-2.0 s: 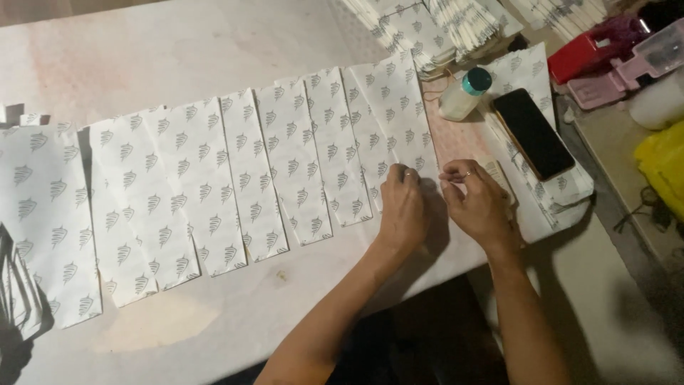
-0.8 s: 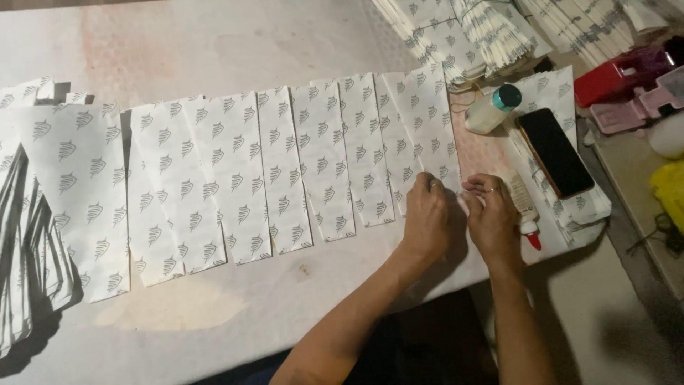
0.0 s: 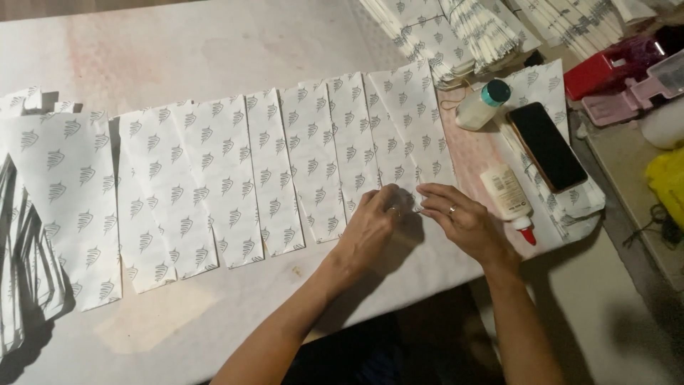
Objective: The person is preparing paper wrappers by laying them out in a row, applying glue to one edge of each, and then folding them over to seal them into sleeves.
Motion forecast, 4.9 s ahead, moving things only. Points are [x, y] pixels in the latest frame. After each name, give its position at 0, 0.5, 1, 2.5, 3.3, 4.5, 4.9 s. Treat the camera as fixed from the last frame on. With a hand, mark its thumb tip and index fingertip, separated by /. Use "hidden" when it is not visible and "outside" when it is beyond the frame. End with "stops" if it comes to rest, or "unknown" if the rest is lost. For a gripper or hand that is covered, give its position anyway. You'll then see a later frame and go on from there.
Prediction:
left hand: [395, 219]/[401, 214] [401, 213]/[403, 209] [397, 203]/[397, 202] [362, 241]/[365, 222] [356, 227]/[357, 226] [356, 217]/[358, 208] [359, 230]/[362, 210]
right hand: [421, 211]/[417, 204] [418, 206]/[420, 204] [414, 204]/[421, 189] [386, 224]/[381, 208] [385, 223]/[382, 219] [382, 218]/[383, 203] [382, 221]/[383, 204]

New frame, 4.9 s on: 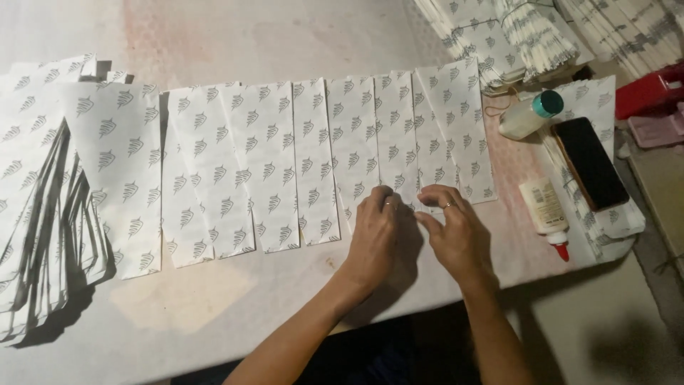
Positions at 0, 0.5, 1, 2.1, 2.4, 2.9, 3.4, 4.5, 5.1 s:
left hand: [391, 225]/[395, 206] [348, 240]/[355, 231] [352, 239]/[352, 238] [355, 220]/[355, 217] [348, 224]/[356, 215] [324, 246]/[333, 230] [299, 255]/[309, 247] [298, 236]/[303, 226] [309, 233]/[307, 225]
right hand: [417, 218]/[420, 201] [381, 235]/[376, 220] [380, 236]/[378, 230] [376, 224]/[375, 211] [375, 226]/[374, 212] [371, 231]/[361, 215] [335, 246]/[328, 236] [337, 231]/[335, 225] [319, 240]/[330, 227]

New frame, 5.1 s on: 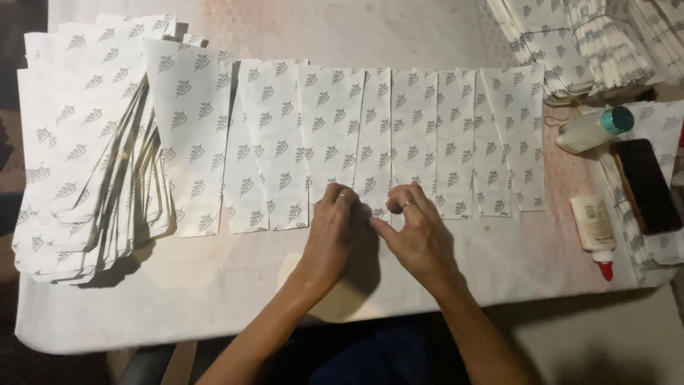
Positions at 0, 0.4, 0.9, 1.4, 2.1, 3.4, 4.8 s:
white leaf-print paper wrapper: [331, 139] [331, 139] [331, 139] [328, 153] [330, 148] [330, 148] [321, 148]
left hand: [362, 215]/[360, 207] [365, 219]/[364, 207] [338, 235]/[346, 224] [311, 237]/[322, 233] [323, 229]/[323, 227] [321, 230]/[323, 220] [282, 228]/[280, 227]
right hand: [375, 223]/[389, 211] [385, 224]/[392, 213] [383, 221]/[384, 209] [346, 239]/[348, 228] [344, 226]/[351, 227] [345, 228]/[345, 214] [302, 224]/[308, 224]

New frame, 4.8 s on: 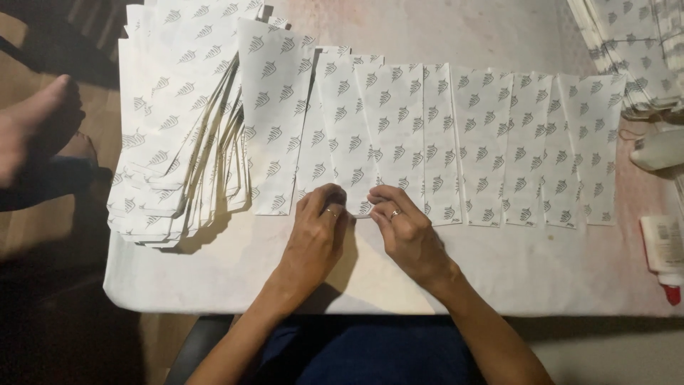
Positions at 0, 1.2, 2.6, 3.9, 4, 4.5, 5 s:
white leaf-print paper wrapper: [314, 142] [314, 142] [317, 144] [324, 154] [331, 160] stops
white leaf-print paper wrapper: [276, 118] [276, 118] [276, 118] [273, 119] [275, 119] [291, 139] [292, 141]
left hand: [348, 215]/[345, 213] [340, 213]/[350, 202] [307, 214]/[303, 213] [269, 220]/[274, 209] [268, 221]/[269, 204] [275, 238]/[274, 215] [273, 237]/[269, 233]
right hand: [370, 212]/[374, 212] [371, 213]/[371, 205] [330, 216]/[336, 215] [345, 219]/[343, 204] [343, 217]/[337, 203] [295, 240]/[294, 224] [292, 241]/[296, 234]

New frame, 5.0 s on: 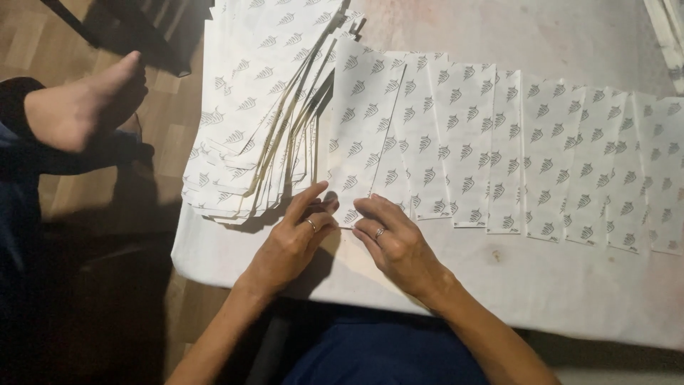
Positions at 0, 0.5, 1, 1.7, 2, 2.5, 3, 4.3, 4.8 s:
white leaf-print paper wrapper: [663, 174] [663, 174] [663, 174] [663, 174] [663, 174] [663, 174] [663, 174] [598, 146] hidden
white leaf-print paper wrapper: [361, 133] [360, 129] [359, 125] [359, 132] [358, 134] [355, 131] [355, 131] [407, 124] hidden
left hand: [332, 225]/[329, 220] [335, 216]/[328, 217] [333, 213]/[327, 206] [330, 215]/[324, 204] [321, 210]/[328, 201] [409, 310]/[406, 271] [365, 262]/[368, 257] [466, 146]/[431, 113] [467, 130]/[417, 97]
right hand: [351, 230]/[356, 224] [354, 220]/[359, 221] [352, 219]/[357, 208] [344, 223]/[358, 210] [365, 222]/[361, 213] [418, 305]/[420, 267] [511, 318]/[518, 299] [553, 157]/[599, 136] [529, 147]/[566, 127]

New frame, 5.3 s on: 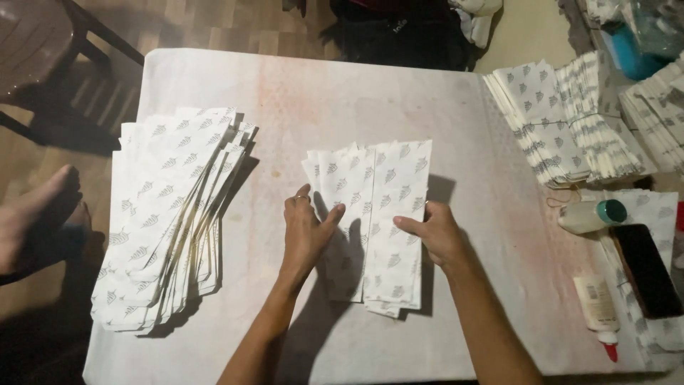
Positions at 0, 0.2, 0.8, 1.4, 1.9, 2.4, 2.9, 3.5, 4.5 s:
bunch of leaf-print paper sleeves: [372, 225] [405, 206] [354, 214] [345, 190] [362, 222] [379, 219] [382, 220] [379, 229] [370, 321]
left hand: [343, 208]/[306, 191] [342, 208]/[307, 192] [344, 203]/[320, 195] [329, 208]/[259, 170] [335, 231]/[315, 177] [338, 232]/[319, 178] [334, 229]/[319, 181] [333, 232]/[329, 191] [499, 341]/[476, 357]
right hand: [395, 221]/[405, 211] [442, 197]/[459, 181] [355, 216]/[391, 198] [396, 221]/[381, 187] [415, 230]/[409, 226] [438, 237]/[445, 203] [497, 222]/[467, 201] [439, 253]/[450, 223] [529, 368]/[520, 341]

